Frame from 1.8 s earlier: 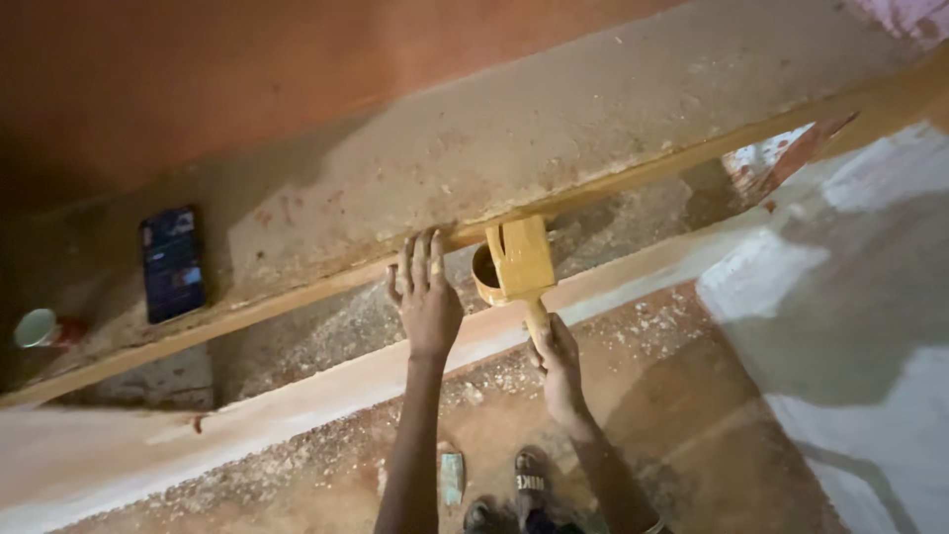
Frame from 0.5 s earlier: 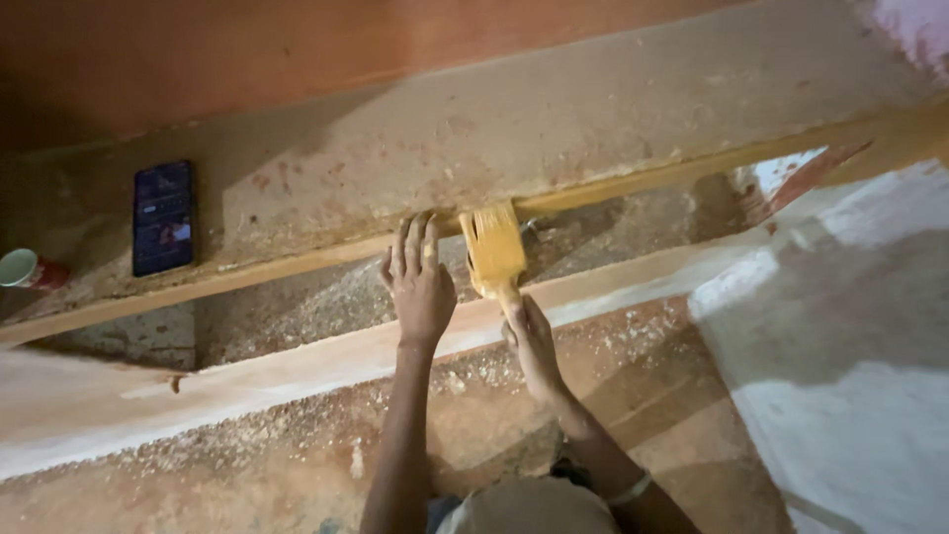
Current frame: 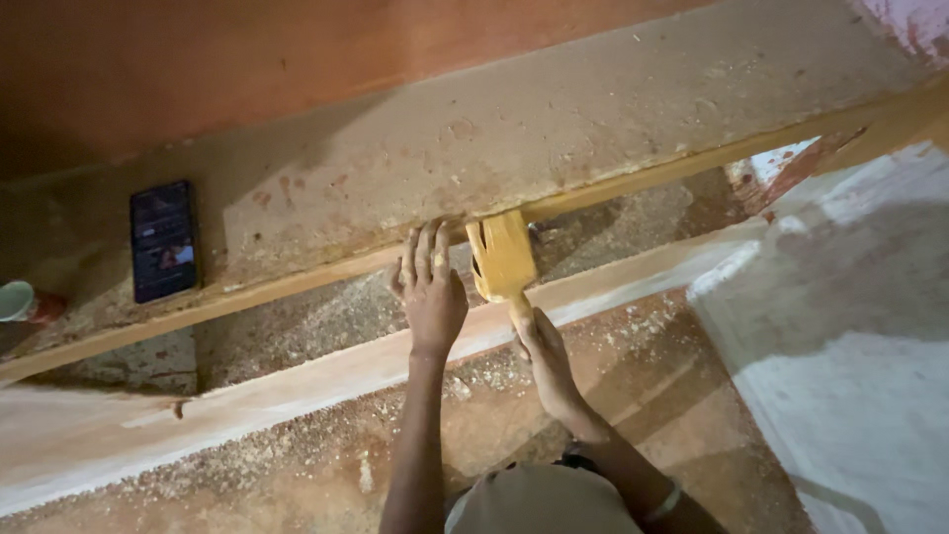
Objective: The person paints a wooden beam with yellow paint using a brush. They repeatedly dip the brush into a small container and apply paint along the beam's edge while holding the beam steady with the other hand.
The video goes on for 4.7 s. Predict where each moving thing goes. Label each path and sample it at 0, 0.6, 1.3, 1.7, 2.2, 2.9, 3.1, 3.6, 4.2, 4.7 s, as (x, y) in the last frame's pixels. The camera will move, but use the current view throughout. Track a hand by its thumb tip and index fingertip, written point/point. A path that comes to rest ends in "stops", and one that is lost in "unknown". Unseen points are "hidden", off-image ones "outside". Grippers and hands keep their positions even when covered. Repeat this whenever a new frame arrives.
wide paintbrush coated in yellow paint: (509, 274) (508, 282) (521, 287) (522, 288) (531, 299) (484, 249) (489, 262) (490, 267) (527, 272) (533, 272)
left hand: (444, 272)/(440, 226) (440, 274)/(439, 228) (443, 272)/(440, 227) (444, 276)/(440, 228) (445, 283)/(446, 246) (481, 327)/(466, 283) (481, 327)/(468, 282) (481, 328)/(472, 282) (474, 328)/(482, 282) (471, 326)/(480, 285)
right hand: (527, 318)/(518, 332) (523, 328)/(514, 335) (537, 336)/(526, 338) (536, 333)/(528, 345) (554, 334)/(550, 344) (487, 253)/(477, 245) (499, 272)/(511, 269) (497, 274)/(517, 268) (550, 266)/(550, 266) (558, 270)/(569, 278)

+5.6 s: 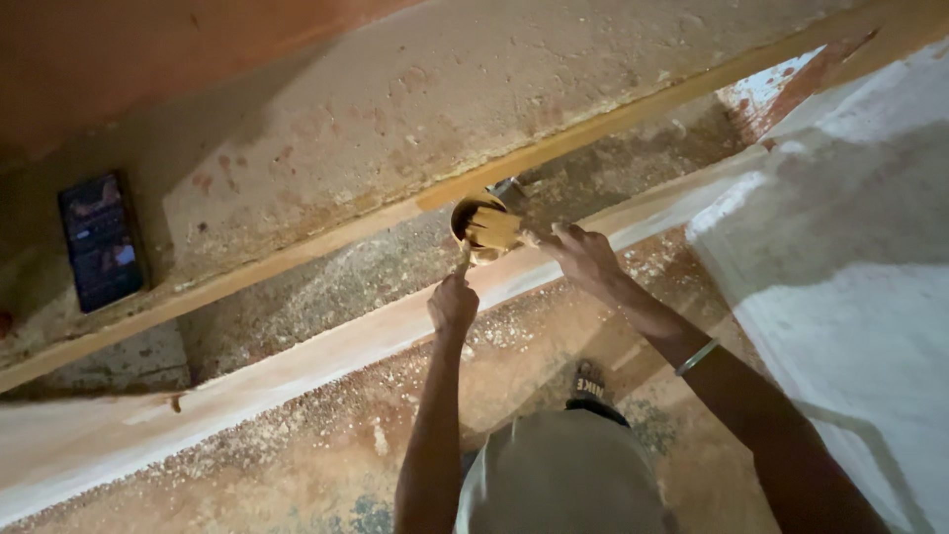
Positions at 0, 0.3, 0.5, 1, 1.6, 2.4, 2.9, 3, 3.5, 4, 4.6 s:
wide paintbrush coated in yellow paint: (513, 234) (527, 237) (533, 239) (523, 222) (517, 218) (512, 224) (533, 224) (517, 219) (534, 233) (530, 239) (560, 254)
right hand: (562, 248)/(532, 232) (581, 258)/(553, 236) (583, 258)/(559, 237) (559, 242)/(558, 225) (560, 229)/(556, 221) (541, 239)/(543, 230) (564, 247)/(563, 217) (556, 245)/(556, 218) (573, 257)/(576, 240) (576, 260)/(558, 236) (600, 289)/(590, 262)

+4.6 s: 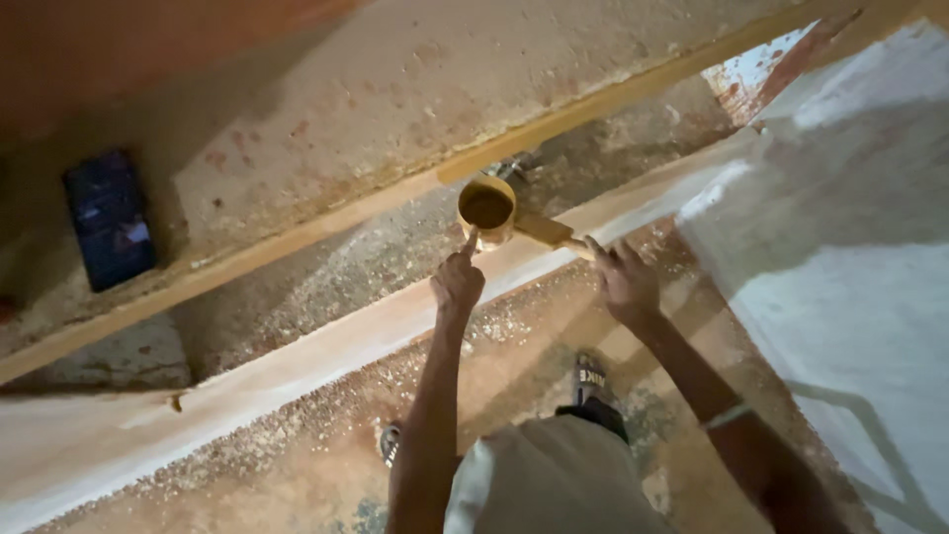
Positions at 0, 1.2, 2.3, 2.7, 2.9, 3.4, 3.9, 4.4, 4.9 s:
wide paintbrush coated in yellow paint: (559, 236) (461, 236) (439, 224) (445, 217) (451, 240) (455, 245) (453, 236) (457, 233) (463, 216)
left hand: (466, 273)/(472, 231) (372, 227)/(361, 175) (374, 229)/(365, 177) (374, 230)/(361, 176) stops
right hand: (600, 269)/(589, 243) (481, 278)/(472, 282) (464, 272)/(450, 273) (471, 269)/(455, 270) (471, 278)/(460, 285) (473, 285)/(463, 287) (472, 280)/(464, 284) (475, 280)/(466, 280) (487, 267)/(474, 270)

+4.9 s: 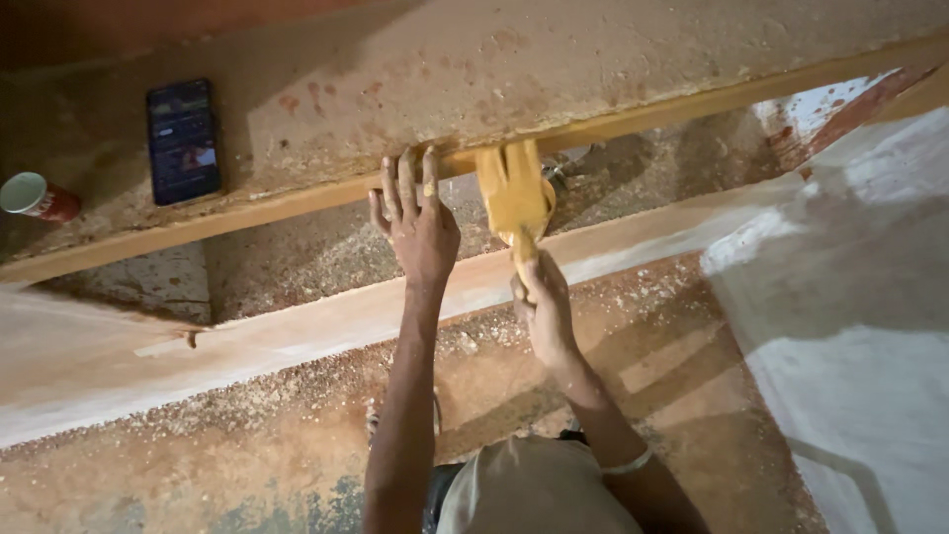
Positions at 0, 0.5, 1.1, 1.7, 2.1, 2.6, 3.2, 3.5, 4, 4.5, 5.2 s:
wide paintbrush coated in yellow paint: (517, 211) (525, 209) (503, 225) (500, 233) (495, 233) (495, 232) (503, 215) (501, 228) (508, 231) (532, 218) (540, 195)
right hand: (531, 263)/(517, 265) (536, 262)/(522, 262) (514, 267)/(504, 275) (514, 277)/(502, 284) (505, 274)/(494, 279) (507, 271)/(495, 279) (515, 266)/(503, 272) (512, 268)/(500, 273) (520, 266)/(508, 273) (542, 262)/(529, 267) (549, 241)/(537, 248)

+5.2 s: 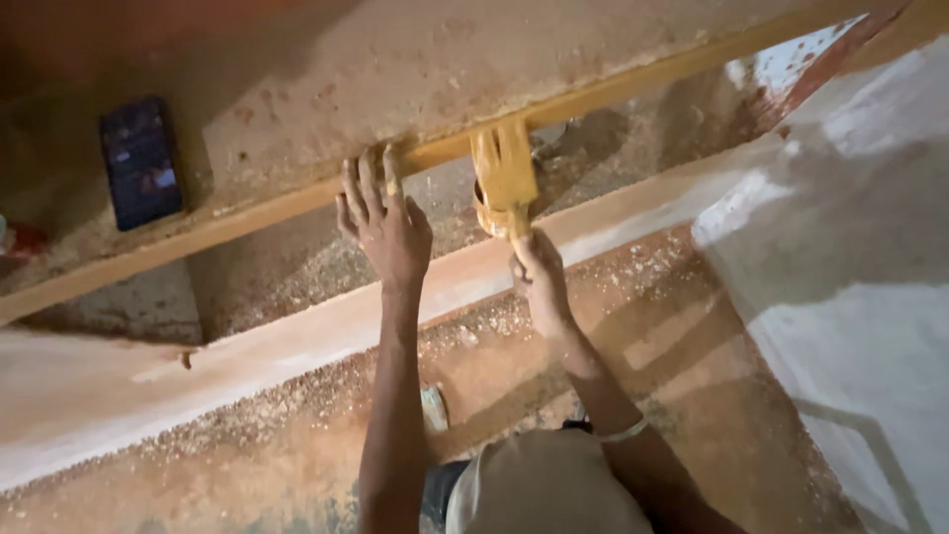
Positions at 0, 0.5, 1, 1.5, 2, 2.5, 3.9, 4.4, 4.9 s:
wide paintbrush coated in yellow paint: (512, 190) (482, 214) (471, 231) (478, 224) (472, 226) (471, 217) (472, 224) (474, 219) (470, 216)
left hand: (401, 203)/(388, 151) (402, 210)/(388, 153) (399, 204)/(391, 150) (397, 206)/(389, 150) (392, 211)/(394, 149) (389, 210)/(391, 149) stops
right hand: (524, 236)/(514, 244) (495, 256)/(486, 264) (485, 270)/(475, 276) (488, 268)/(477, 273) (483, 272)/(476, 274) (489, 268)/(480, 276) stops

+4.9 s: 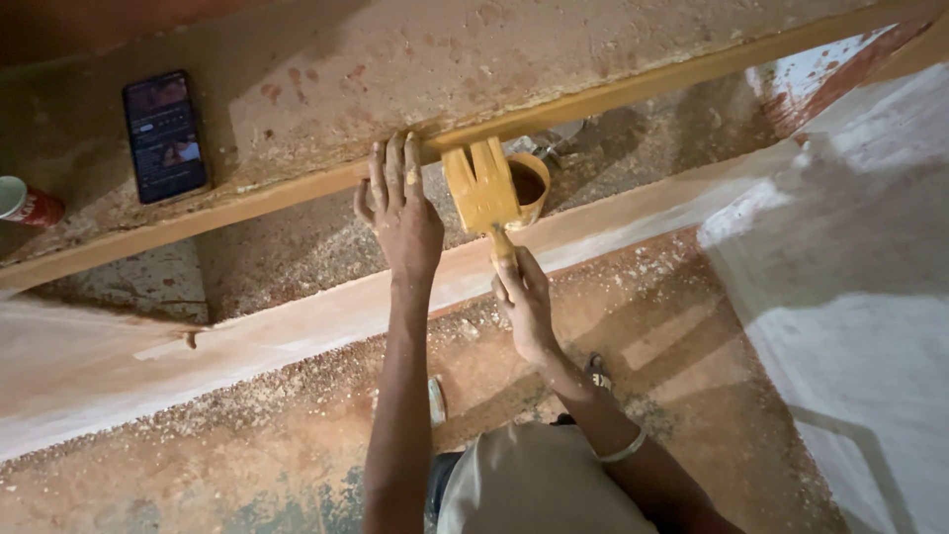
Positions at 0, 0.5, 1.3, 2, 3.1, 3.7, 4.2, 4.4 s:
wide paintbrush coated in yellow paint: (489, 209) (478, 205) (483, 212) (474, 214) (521, 233) (505, 208) (523, 216) (512, 203)
right hand: (504, 259)/(495, 267) (493, 262)/(485, 269) (497, 260)/(488, 270) (486, 254)/(479, 269) (526, 276)/(517, 281) (512, 259)/(508, 251) (528, 265)/(523, 254) (521, 256)/(515, 251)

